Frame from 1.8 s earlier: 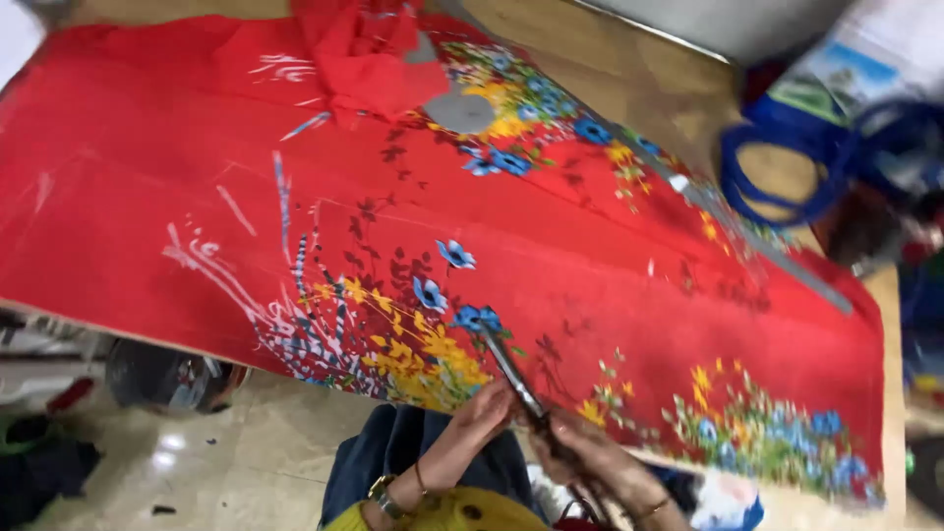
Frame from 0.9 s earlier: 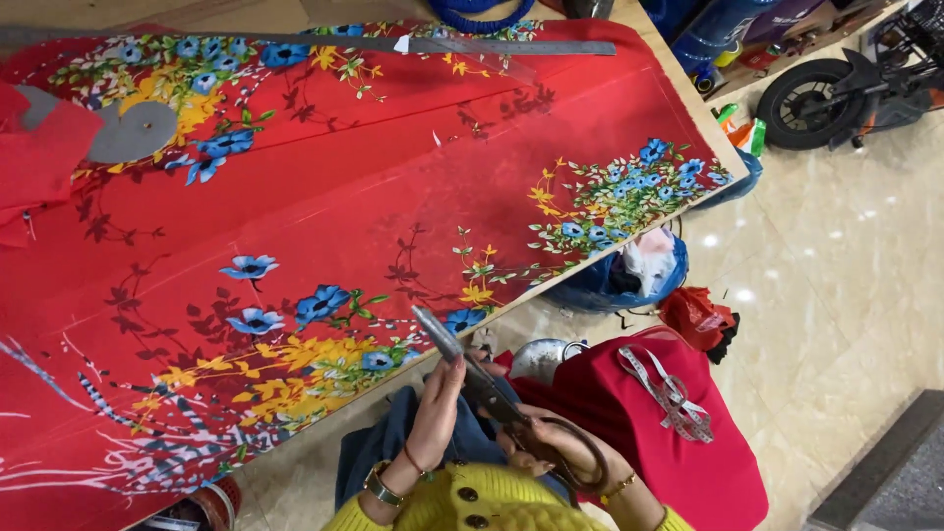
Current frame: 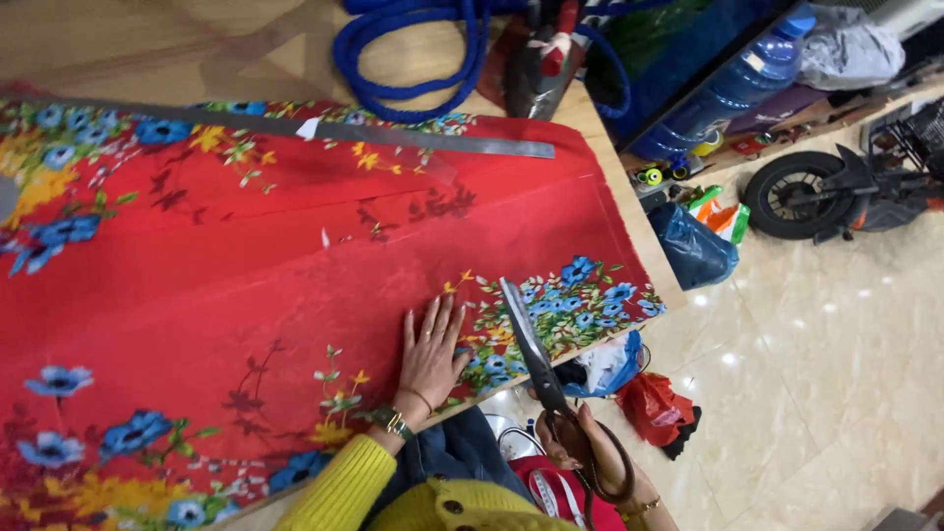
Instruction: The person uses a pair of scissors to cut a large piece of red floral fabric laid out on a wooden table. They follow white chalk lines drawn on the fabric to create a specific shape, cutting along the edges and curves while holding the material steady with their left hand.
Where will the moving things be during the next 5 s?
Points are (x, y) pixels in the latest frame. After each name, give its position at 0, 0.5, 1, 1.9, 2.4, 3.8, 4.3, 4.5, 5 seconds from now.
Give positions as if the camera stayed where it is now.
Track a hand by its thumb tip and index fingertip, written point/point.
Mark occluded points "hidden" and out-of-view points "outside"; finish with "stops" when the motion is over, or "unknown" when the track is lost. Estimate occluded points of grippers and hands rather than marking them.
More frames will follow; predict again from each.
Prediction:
large tailor's scissors: (555, 401) (592, 401) (681, 345) (721, 311) (724, 314) (720, 322) (719, 329) (729, 343) (749, 374)
left hand: (470, 354)/(463, 306) (499, 360)/(496, 308) (590, 300)/(592, 257) (620, 276)/(614, 234) (621, 276)/(616, 234) (594, 218)/(581, 180) (589, 215)/(576, 179) (609, 228)/(595, 190) (670, 344)/(669, 302)
right hand: (581, 404)/(530, 393) (623, 405)/(564, 392) (710, 341)/(651, 336) (747, 304)/(695, 310) (748, 304)/(695, 308) (745, 311)/(690, 310) (744, 327)/(694, 332) (753, 340)/(703, 336) (780, 378)/(731, 380)

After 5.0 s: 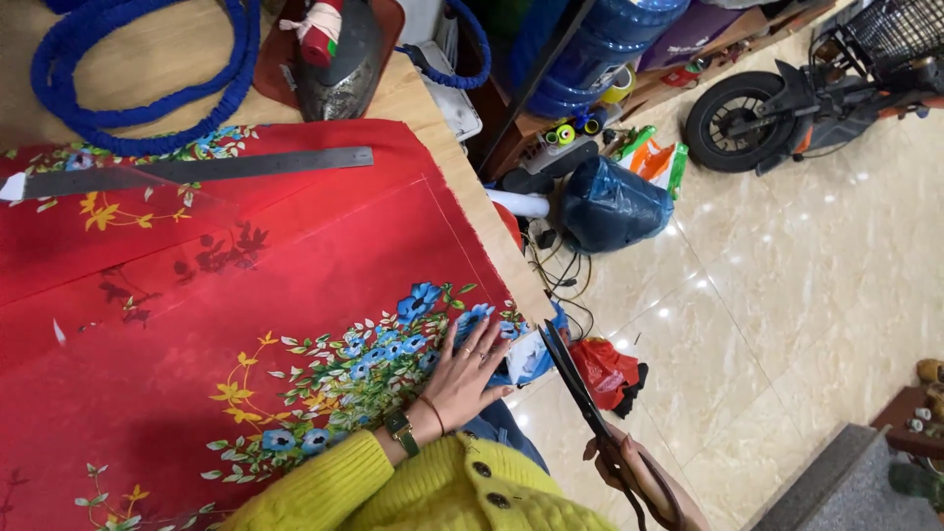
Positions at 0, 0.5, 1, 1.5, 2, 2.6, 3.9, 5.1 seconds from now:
large tailor's scissors: (596, 422) (578, 421) (572, 413) (574, 417) (573, 418) (569, 417) (550, 390) (523, 352)
left hand: (515, 388)/(514, 336) (511, 400)/(514, 357) (511, 399)/(513, 354) (522, 379)/(533, 366) (509, 351)/(511, 330) (497, 345)/(506, 329) (487, 344)/(505, 335) (475, 340)/(499, 337)
right hand: (623, 432)/(582, 426) (594, 434)/(561, 417) (574, 424)/(559, 387) (574, 426)/(554, 393) (572, 424)/(552, 416) (570, 428)/(547, 405) (550, 403)/(543, 371) (516, 365)/(511, 372)

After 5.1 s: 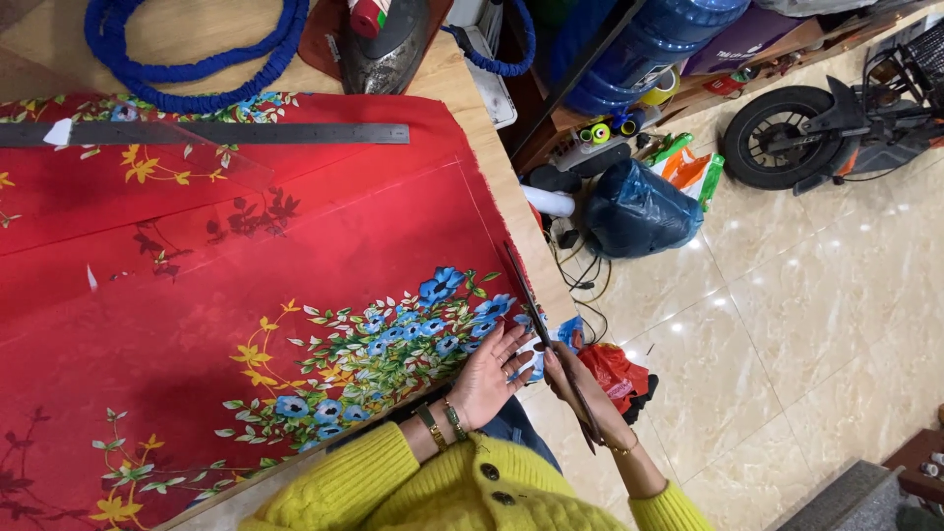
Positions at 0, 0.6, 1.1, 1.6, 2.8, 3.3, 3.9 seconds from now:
large tailor's scissors: (547, 342) (542, 333) (537, 317) (516, 293) (501, 263) (492, 249) (492, 246)
left hand: (500, 326)/(523, 326) (496, 326)/(518, 330) (489, 328)/(510, 329) (485, 328)/(506, 331) (480, 334)/(502, 335) (478, 333)/(500, 334) (474, 335)/(495, 333)
right hand: (540, 355)/(533, 362) (533, 332)/(532, 357) (531, 327)/(524, 344) (509, 302)/(507, 317) (492, 263)/(491, 282) (482, 249)/(492, 276) (484, 244)/(488, 269)

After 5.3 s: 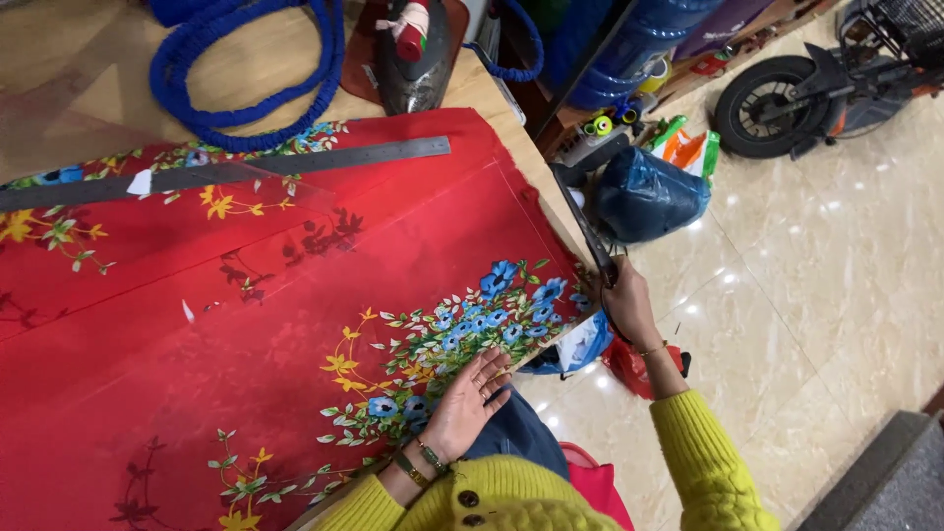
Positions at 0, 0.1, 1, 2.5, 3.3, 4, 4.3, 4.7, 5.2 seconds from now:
large tailor's scissors: (593, 248) (603, 240) (637, 130) (571, 93) (569, 95) (548, 111) (552, 108) (539, 112) (521, 125)
left hand: (476, 360)/(497, 347) (479, 355)/(499, 343) (573, 215)/(537, 180) (572, 198)/(530, 162) stops
right hand: (602, 276)/(607, 273) (612, 267)/(616, 258) (644, 132)/(649, 159) (588, 102)/(554, 101) (601, 87)/(563, 107) (562, 111)/(535, 120) (568, 107)/(538, 117) (564, 107)/(537, 111) (535, 122)/(512, 122)

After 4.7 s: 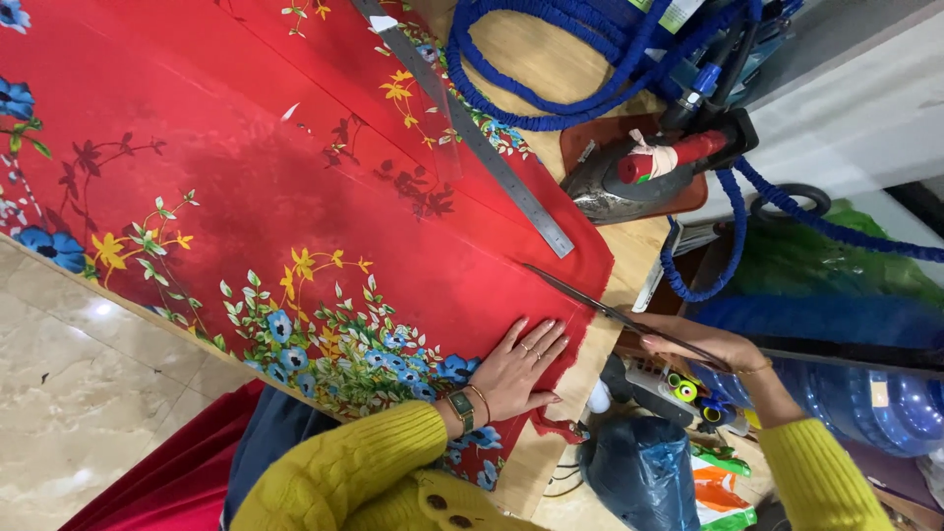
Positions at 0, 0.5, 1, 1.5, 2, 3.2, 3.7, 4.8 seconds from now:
large tailor's scissors: (622, 319) (597, 307) (602, 308) (571, 293) (571, 292) (535, 270) (533, 270) (495, 257)
right hand: (638, 340)/(625, 315) (604, 319)/(598, 297) (599, 315)/(587, 294) (570, 309)/(567, 286) (576, 301)/(565, 302) (546, 293)/(531, 284) (542, 286)/(532, 298) (504, 272)/(493, 283)

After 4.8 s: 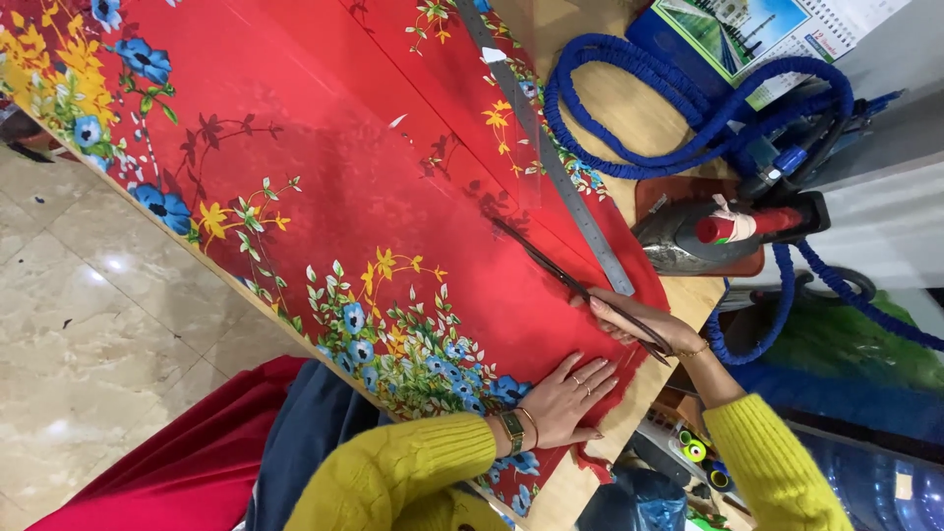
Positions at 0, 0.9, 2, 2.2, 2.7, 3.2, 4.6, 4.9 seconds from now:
large tailor's scissors: (578, 289) (565, 269) (530, 244) (529, 244) (516, 234) (501, 223) (471, 202) (469, 200)
left hand: (604, 434)/(617, 378) (534, 347)/(536, 287) (532, 346)/(534, 284) (532, 345)/(534, 284) (531, 345)/(533, 285) (529, 345)/(532, 284) (432, 262)/(419, 201) (432, 263)/(419, 201)
right hand: (588, 306)/(568, 313) (567, 275)/(562, 294) (532, 248)/(526, 253) (527, 245)/(523, 253) (517, 236)/(515, 240) (503, 226)/(504, 243) (473, 203)/(473, 223) (467, 201)/(472, 211)

